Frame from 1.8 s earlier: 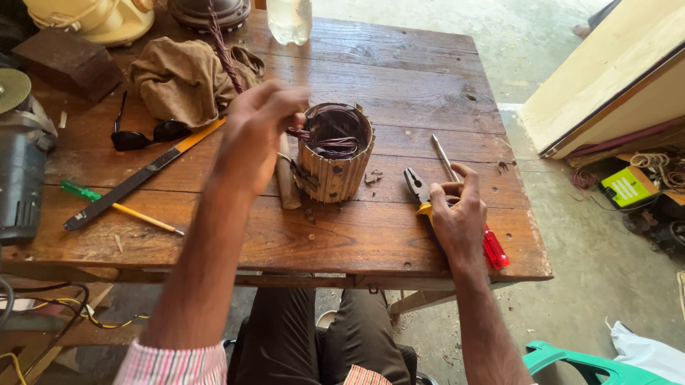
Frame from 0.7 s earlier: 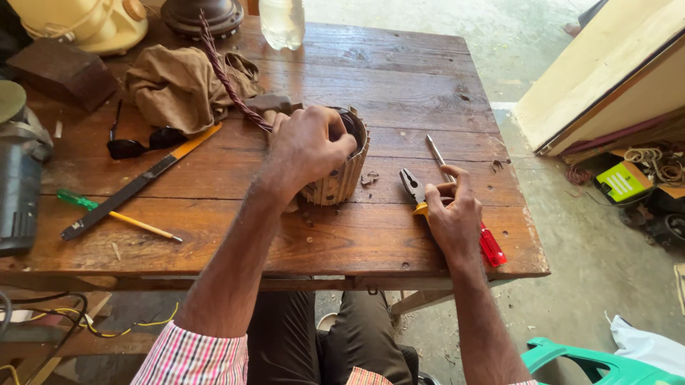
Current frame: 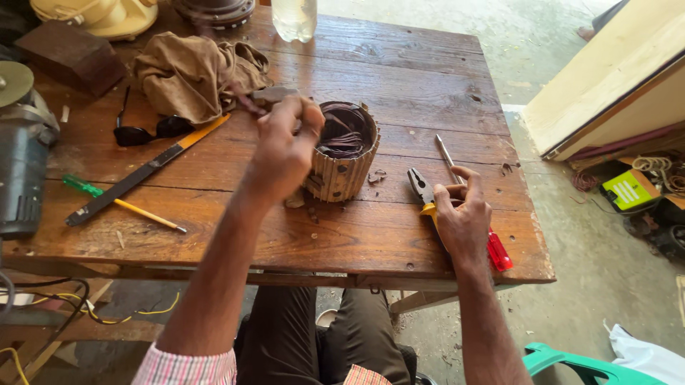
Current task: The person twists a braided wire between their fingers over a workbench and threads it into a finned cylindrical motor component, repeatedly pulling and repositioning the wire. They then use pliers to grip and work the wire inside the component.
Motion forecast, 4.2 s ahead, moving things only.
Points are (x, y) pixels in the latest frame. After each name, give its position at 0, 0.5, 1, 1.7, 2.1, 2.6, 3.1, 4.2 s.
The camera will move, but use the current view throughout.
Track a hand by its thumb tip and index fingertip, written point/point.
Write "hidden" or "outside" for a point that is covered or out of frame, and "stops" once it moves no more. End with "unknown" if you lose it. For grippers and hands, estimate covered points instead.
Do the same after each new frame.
twisted copper wire bundle: (238, 94) (246, 88) (241, 76) (353, 68) (346, 59) (388, 45) (375, 56) (390, 83)
left hand: (325, 118)/(322, 125) (228, 128)/(235, 144) (286, 100)/(292, 101) (359, 86)/(355, 91) (354, 84)/(350, 83) (350, 100)/(351, 85) (366, 92)/(350, 109) (379, 91)/(379, 101)
right hand: (440, 187)/(455, 169) (440, 189)/(454, 171) (446, 190)/(458, 171) (390, 96)/(359, 76) (369, 79)/(357, 52) (357, 91)/(355, 75) (367, 50)/(370, 55) (428, 61)/(418, 57)

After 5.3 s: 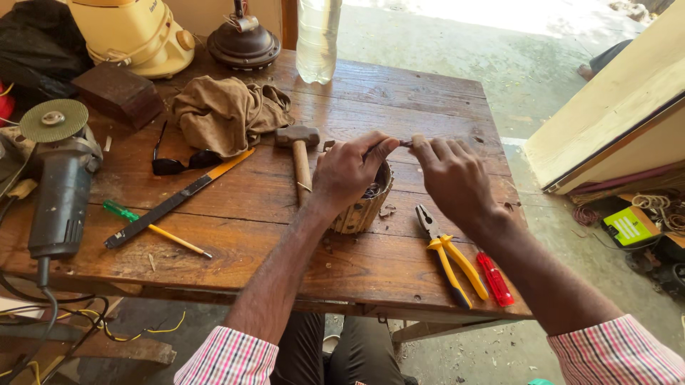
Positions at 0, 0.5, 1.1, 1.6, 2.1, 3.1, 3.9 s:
twisted copper wire bundle: (405, 143) (405, 140) (408, 139) (409, 143) (374, 123) (269, 138) (269, 138)
left hand: (392, 145)/(392, 147) (390, 142)/(388, 145) (389, 147)/(384, 154) (386, 145)/(383, 151) (374, 133)/(360, 144) (386, 187)/(375, 187) (374, 170)/(366, 171)
right hand: (413, 153)/(416, 140) (418, 155)/(425, 138) (431, 153)/(434, 145) (432, 153)/(437, 146) (455, 202)/(461, 190) (438, 230)/(447, 219) (439, 230)/(444, 219)

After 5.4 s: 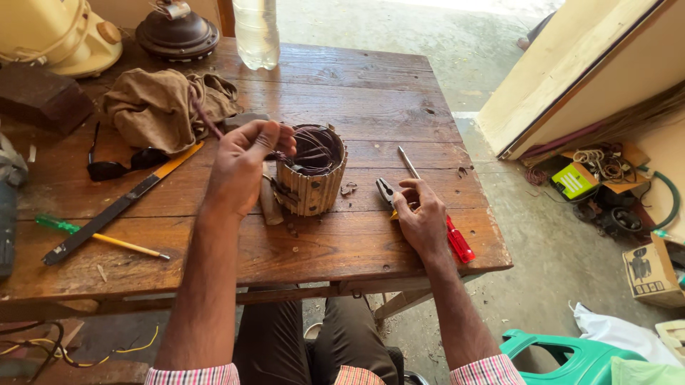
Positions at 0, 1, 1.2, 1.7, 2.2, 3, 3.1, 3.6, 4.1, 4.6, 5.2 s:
twisted copper wire bundle: (212, 126) (236, 122) (232, 119) (236, 113) (328, 91) (356, 134) (351, 116) (356, 133) (354, 121) (360, 123) (347, 105)
left hand: (278, 125)/(292, 135) (235, 122)/(240, 127) (245, 130)/(243, 134) (236, 130)/(249, 121) (311, 90)/(322, 108) (346, 108)/(341, 134) (346, 105)/(342, 130) (347, 113)/(344, 141) (342, 104)/(335, 141) (339, 106)/(340, 125) (329, 104)/(329, 117)
right hand: (398, 193)/(402, 183) (399, 189)/(403, 178) (399, 190)/(404, 180) (399, 191)/(404, 181) (399, 147)/(414, 123) (361, 133)/(357, 134) (361, 127)/(361, 117) (367, 132)/(363, 150) (361, 136)/(373, 121) (372, 137)/(384, 128) (432, 126)/(407, 130)

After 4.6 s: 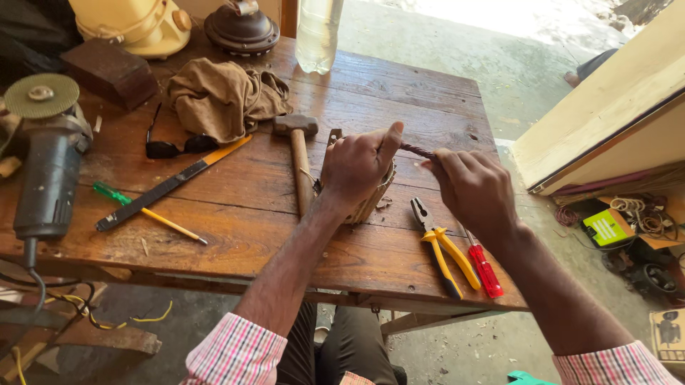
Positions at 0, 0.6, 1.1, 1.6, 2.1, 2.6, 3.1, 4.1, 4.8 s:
twisted copper wire bundle: (415, 150) (404, 130) (286, 144) (288, 132) (288, 132) (288, 132) (288, 132) (289, 127) (316, 110)
left hand: (399, 131)/(392, 146) (388, 127)/(382, 137) (299, 136)/(303, 144) (358, 179)/(333, 161) (362, 149)/(362, 154) (374, 163)/(364, 174) (376, 166)/(370, 167) (278, 126)/(294, 130) (314, 120)/(331, 120)
right hand: (425, 165)/(437, 158) (488, 164)/(459, 163) (437, 228)/(440, 220) (440, 230)/(442, 225) (441, 232)/(442, 227) (444, 229)/(442, 227) stops

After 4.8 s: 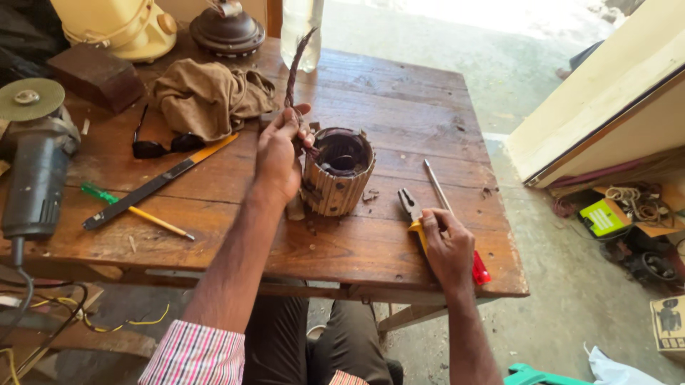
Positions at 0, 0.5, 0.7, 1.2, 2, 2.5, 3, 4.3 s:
twisted copper wire bundle: (290, 98) (295, 87) (278, 103) (313, 108) (267, 152) (262, 147) (259, 158) (246, 126)
left hand: (290, 109)/(308, 109) (295, 103)/(287, 83) (273, 100)/(286, 102) (333, 103)/(345, 124) (250, 152)/(249, 141) (231, 191)/(252, 149) (241, 171)/(237, 154) (267, 145)/(257, 123)
right hand: (426, 211)/(428, 209) (424, 211)/(426, 209) (424, 211)/(426, 209) (426, 211)/(427, 208) (425, 211)/(427, 209) (398, 207)/(401, 198) (273, 165)/(285, 162) (280, 153)/(291, 156)

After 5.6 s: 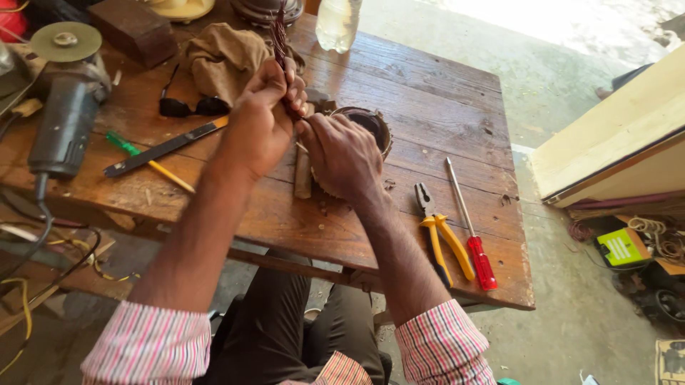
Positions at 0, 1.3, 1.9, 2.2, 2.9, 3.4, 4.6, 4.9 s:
twisted copper wire bundle: (287, 86) (272, 73) (272, 73) (272, 73) (272, 73) (311, 72) (289, 91) (284, 70)
left hand: (285, 77)/(294, 81) (260, 205)/(255, 180) (372, 132)/(367, 139) (373, 117)/(371, 125) (312, 127)/(288, 105) (335, 116)/(329, 110) (327, 121)/(324, 108) (333, 129)/(322, 120)
right hand: (299, 127)/(308, 131) (314, 253)/(300, 220) (404, 222)/(418, 206) stops

